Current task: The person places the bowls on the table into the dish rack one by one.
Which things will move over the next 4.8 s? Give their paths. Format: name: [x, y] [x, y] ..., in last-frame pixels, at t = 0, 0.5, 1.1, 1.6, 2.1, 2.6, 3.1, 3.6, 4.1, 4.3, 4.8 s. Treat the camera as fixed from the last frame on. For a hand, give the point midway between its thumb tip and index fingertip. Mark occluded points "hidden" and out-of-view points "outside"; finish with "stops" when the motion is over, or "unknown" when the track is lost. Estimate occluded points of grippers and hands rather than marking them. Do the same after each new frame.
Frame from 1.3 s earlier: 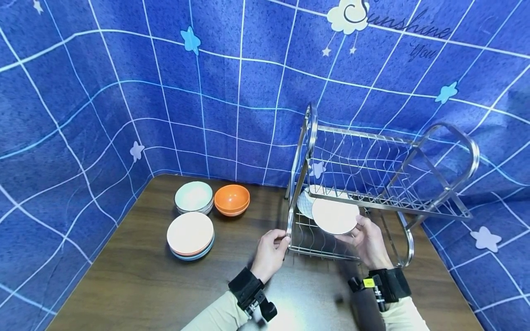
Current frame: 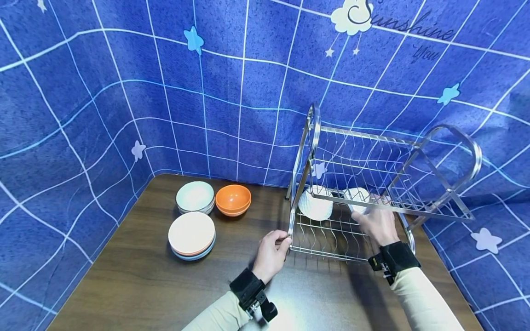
right hand: [354, 210] [350, 207] [347, 207] [345, 209] [345, 210] [345, 209] [341, 207] [324, 204] [307, 210] [301, 213] [290, 219]

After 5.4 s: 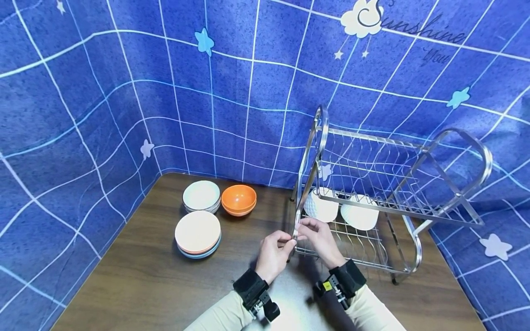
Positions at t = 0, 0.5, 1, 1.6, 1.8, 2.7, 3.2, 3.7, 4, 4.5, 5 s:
left hand: [289, 240] [289, 241] [287, 244] [273, 241] [263, 236] [192, 215] [175, 219] [177, 226] [176, 229] [174, 229] [174, 225]

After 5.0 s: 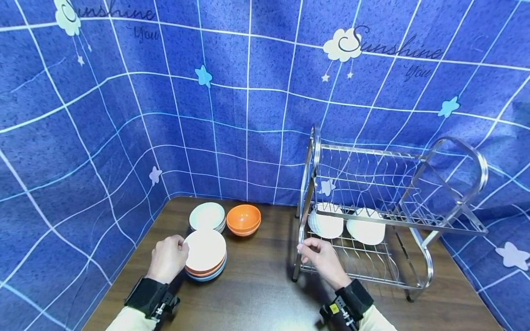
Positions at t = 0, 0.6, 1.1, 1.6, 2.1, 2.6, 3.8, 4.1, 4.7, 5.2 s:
white bowl: [205, 250] [222, 246] [246, 253] [263, 251] [275, 253] [282, 254] [332, 239] [332, 239] [328, 240] [326, 245]
left hand: [180, 245] [197, 239] [221, 244] [238, 241] [250, 241] [257, 243] [292, 255] stops
right hand: [293, 247] [293, 247] [299, 242] [296, 244] [290, 248] [295, 248] [343, 230] [344, 233] [331, 238] [324, 241]

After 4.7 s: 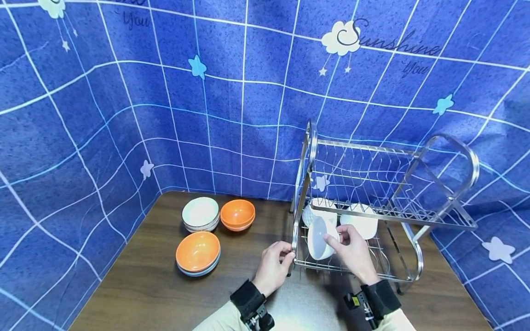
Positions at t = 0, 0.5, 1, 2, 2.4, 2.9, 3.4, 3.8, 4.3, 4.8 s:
left hand: [289, 253] [289, 253] [289, 253] [289, 253] [289, 252] [289, 253] [288, 254] [287, 254] [285, 255] [276, 252]
right hand: [325, 234] [318, 236] [316, 238] [319, 240] [319, 240] [323, 232] [312, 227] [301, 232] [291, 233] [289, 236]

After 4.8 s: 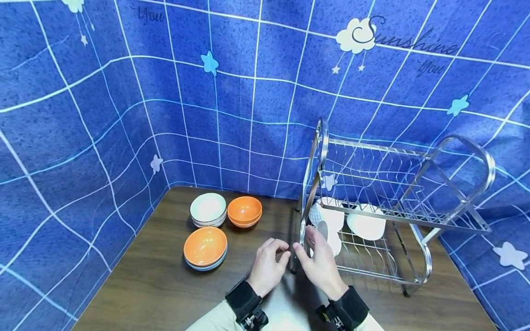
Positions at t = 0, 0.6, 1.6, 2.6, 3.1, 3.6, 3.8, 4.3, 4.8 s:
orange bowl: [205, 246] [205, 246] [205, 246] [207, 246] [207, 246] [211, 241] [217, 239] [237, 242] [258, 252]
left hand: [284, 250] [262, 241] [199, 230] [181, 243] [182, 239] [187, 234] [193, 232] [212, 234] [236, 239]

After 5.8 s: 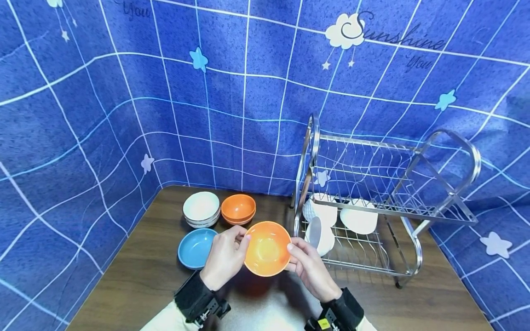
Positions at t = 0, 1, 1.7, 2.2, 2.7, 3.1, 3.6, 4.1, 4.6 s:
orange bowl: [267, 248] [306, 237] [332, 228] [346, 218] [352, 222] [345, 229] [336, 235] stops
left hand: [245, 236] [267, 243] [288, 246] stops
right hand: [280, 244] [319, 230] [345, 225] [354, 226] [353, 230] [343, 234] [334, 238] [330, 238] [329, 238]

